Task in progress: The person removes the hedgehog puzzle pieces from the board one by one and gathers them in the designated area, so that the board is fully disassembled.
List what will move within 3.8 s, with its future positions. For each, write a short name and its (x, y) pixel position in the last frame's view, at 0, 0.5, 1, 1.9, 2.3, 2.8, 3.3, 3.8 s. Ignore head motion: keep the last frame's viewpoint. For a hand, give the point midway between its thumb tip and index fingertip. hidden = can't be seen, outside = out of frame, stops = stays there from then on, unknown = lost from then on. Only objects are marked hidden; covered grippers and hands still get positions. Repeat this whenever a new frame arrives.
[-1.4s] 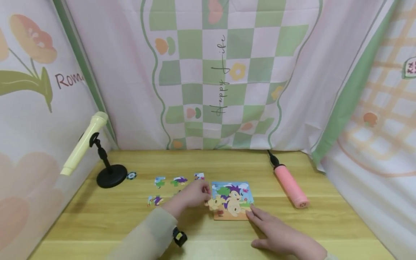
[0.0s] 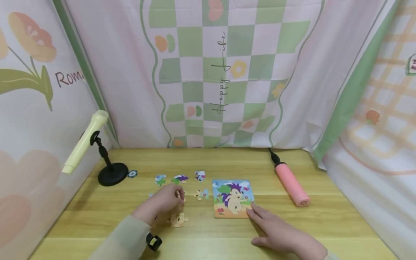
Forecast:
green and orange corner puzzle piece: (246, 210) (246, 210) (246, 210) (249, 210) (250, 209) (247, 207) (203, 201) (202, 213)
left hand: (193, 201) (239, 201) (254, 208) (255, 209) (254, 207) (248, 198) (208, 194) (207, 207)

